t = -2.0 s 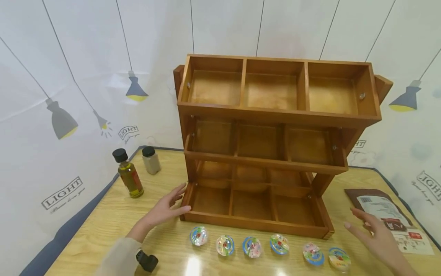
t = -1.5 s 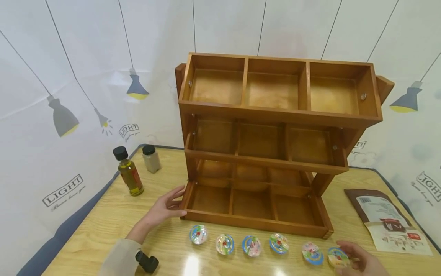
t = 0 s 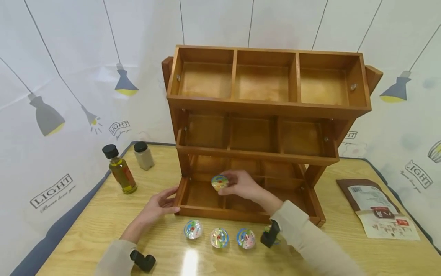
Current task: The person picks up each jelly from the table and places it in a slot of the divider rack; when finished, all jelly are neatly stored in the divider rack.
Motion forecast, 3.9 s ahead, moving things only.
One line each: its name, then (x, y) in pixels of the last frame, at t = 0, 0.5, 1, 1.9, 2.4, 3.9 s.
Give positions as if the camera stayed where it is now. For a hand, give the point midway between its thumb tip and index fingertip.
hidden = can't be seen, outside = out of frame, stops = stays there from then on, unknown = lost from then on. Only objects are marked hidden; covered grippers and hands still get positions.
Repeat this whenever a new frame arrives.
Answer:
yellow jelly cup: (220, 182) (200, 185) stops
pink jelly cup: (306, 244) (306, 244) (306, 244) (306, 244) (305, 243) (214, 194)
right hand: (220, 183) (202, 185) (199, 182) (260, 203) (305, 236) (213, 193)

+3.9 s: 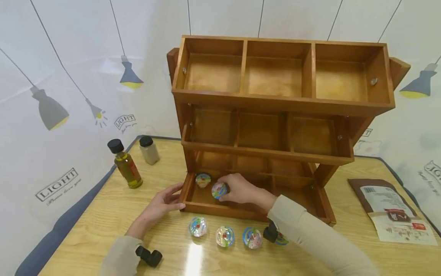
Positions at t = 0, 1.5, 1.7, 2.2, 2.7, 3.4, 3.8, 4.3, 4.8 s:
green jelly cup: (281, 238) (281, 238) (281, 238) (280, 235) (279, 241) (245, 188) (241, 184) stops
right hand: (218, 190) (276, 219) (280, 227) (278, 230) (278, 235) (247, 185) (242, 181) (248, 182) (253, 230)

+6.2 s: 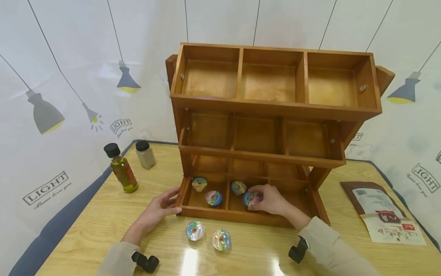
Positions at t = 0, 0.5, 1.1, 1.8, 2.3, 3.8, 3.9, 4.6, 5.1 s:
yellow jelly cup: (221, 240) (221, 240) (221, 240) (221, 241) (234, 230) (278, 191) stops
clear white jelly cup: (195, 231) (195, 231) (195, 231) (195, 231) (195, 231) (195, 231) (195, 231) (195, 231) (212, 229)
right hand: (247, 196) (247, 198) (238, 206) (220, 237) (232, 225) (272, 177) (259, 181) (194, 227) (211, 226)

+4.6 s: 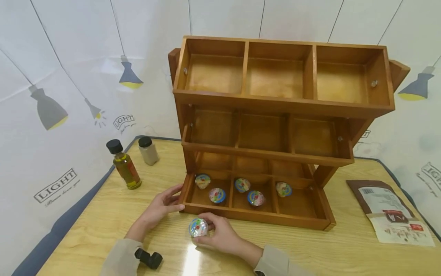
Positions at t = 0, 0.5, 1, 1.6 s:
clear white jelly cup: (198, 228) (215, 227) (296, 206) (297, 204)
right hand: (197, 225) (215, 223) (289, 203) (293, 199)

